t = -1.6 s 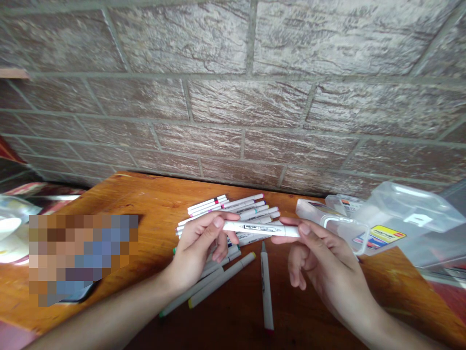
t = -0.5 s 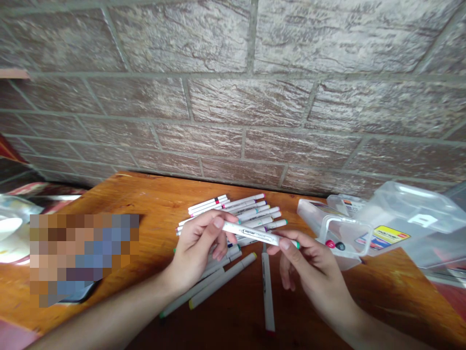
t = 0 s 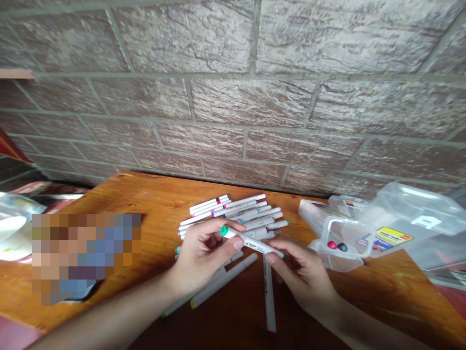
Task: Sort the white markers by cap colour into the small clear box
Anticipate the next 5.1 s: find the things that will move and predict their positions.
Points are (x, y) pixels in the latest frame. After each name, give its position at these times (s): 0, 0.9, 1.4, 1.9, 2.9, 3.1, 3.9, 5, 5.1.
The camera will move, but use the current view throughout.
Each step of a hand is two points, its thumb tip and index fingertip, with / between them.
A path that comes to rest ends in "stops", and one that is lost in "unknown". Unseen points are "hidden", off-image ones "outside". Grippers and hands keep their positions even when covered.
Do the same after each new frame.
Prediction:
white marker with green caps: (252, 242) (255, 244) (294, 256) (282, 266) (278, 265) (282, 260) (287, 253) (277, 274) (278, 275)
left hand: (245, 238)/(246, 234) (254, 240)/(266, 227) (298, 270)/(292, 249) (282, 265)/(282, 256) (280, 267)/(278, 255) (281, 266)/(279, 254) (278, 266)/(280, 255) (275, 269)/(280, 263) (275, 270)/(281, 263)
right hand: (266, 256)/(261, 249) (265, 266)/(259, 261) (280, 259)/(273, 254) (272, 258)/(268, 250) (271, 261)/(266, 251) (272, 262)/(266, 253) (269, 262)/(270, 266) (268, 267)/(260, 259) (268, 266)/(259, 259)

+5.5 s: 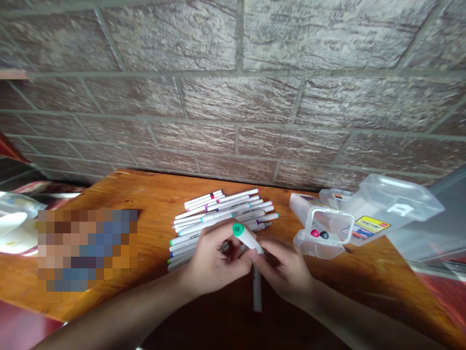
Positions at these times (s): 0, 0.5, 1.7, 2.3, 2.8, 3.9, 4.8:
white marker with green caps: (248, 239) (251, 225) (253, 255) (262, 266) (284, 228) (278, 226) (278, 219)
left hand: (252, 251)/(253, 245) (245, 222)/(240, 221) (261, 251)/(259, 253) (263, 253)/(264, 251) (257, 245)/(258, 235) (251, 241)/(253, 245) (251, 235)/(250, 231)
right hand: (253, 254)/(249, 256) (266, 240)/(265, 233) (264, 273)/(262, 237) (263, 276)/(257, 266) (291, 228)/(303, 230) (301, 207)/(304, 226) (300, 207)/(292, 210)

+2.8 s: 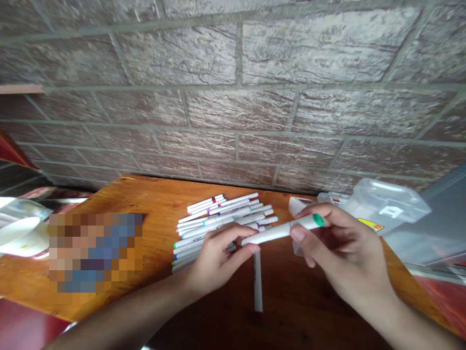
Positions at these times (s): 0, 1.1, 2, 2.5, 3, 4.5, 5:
white marker with green caps: (281, 230) (276, 228) (276, 222) (346, 227) (423, 262) (329, 237) (324, 234)
left hand: (257, 247)/(258, 238) (251, 243)/(253, 248) (251, 238)/(250, 233) (250, 238)/(251, 224) (266, 243)/(268, 239) (307, 244)/(317, 209) (304, 243)/(315, 209)
right hand: (287, 230)/(297, 231) (296, 210)/(299, 228) (295, 210)/(289, 213) (383, 225)/(366, 223) outside/(464, 270) (333, 250)/(325, 239) (332, 247)/(322, 239)

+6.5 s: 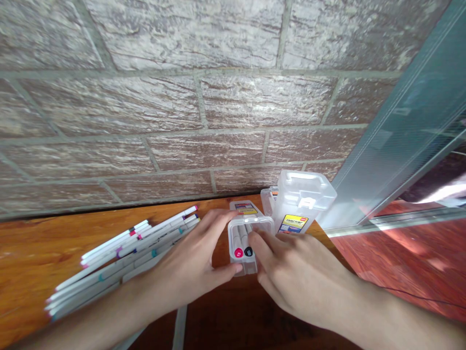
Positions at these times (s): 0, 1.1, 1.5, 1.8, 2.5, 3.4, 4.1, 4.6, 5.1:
left hand: (235, 259)/(243, 215) (235, 260)/(243, 215) (234, 259)/(242, 215) (235, 260)/(243, 215) (233, 260)/(242, 215) (235, 259)/(242, 215) (225, 267)/(231, 211) (165, 266)/(171, 256) (140, 280)/(136, 294)
right hand: (264, 258)/(257, 257) (269, 262)/(252, 242) (267, 262)/(258, 259) (267, 258)/(258, 257) (263, 260)/(252, 248) (262, 260)/(250, 248) (253, 318)/(247, 321) outside (188, 322)/(196, 347)

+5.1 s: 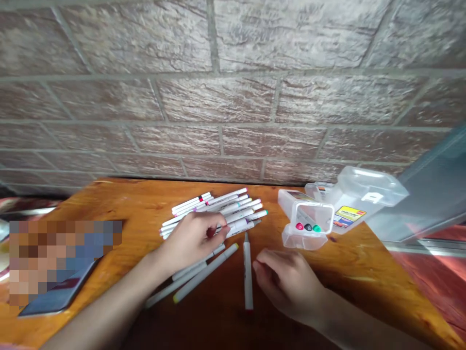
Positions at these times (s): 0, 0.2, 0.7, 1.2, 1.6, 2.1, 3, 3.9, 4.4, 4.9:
white marker with yellow caps: (207, 272) (207, 272) (207, 272) (209, 274) (214, 267) (242, 246) (257, 237) (256, 236) (256, 236) (255, 240)
left hand: (224, 230)/(220, 239) (215, 236)/(218, 239) (222, 263)/(216, 258) (225, 265)/(212, 269) (235, 244)/(233, 263) (255, 257)/(255, 257) (234, 232)/(241, 223) (229, 225)/(239, 226) (234, 230)/(240, 226) (241, 240)/(240, 235)
right hand: (259, 264)/(265, 281) (258, 262)/(266, 279) (258, 263)/(266, 280) (257, 265)/(264, 282) (258, 267)/(253, 255) (271, 247)/(264, 248) (279, 244)/(274, 234) (280, 245)/(272, 234) (279, 248)/(275, 235) (277, 244)/(274, 238)

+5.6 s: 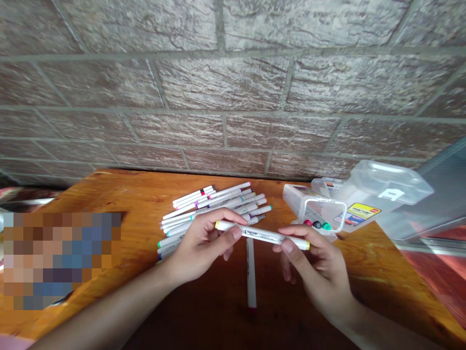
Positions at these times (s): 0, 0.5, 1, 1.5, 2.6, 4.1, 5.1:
left hand: (244, 230)/(247, 227) (240, 226)/(243, 230) (244, 228)/(243, 232) (243, 230)/(243, 233) (240, 222)/(246, 224) (231, 218)/(242, 218) (242, 229)/(245, 222)
right hand: (284, 240)/(280, 233) (286, 236)/(279, 233) (285, 235)/(280, 233) (286, 233)/(280, 234) (293, 232)/(287, 230) (301, 231)/(288, 221) (291, 233)/(289, 225)

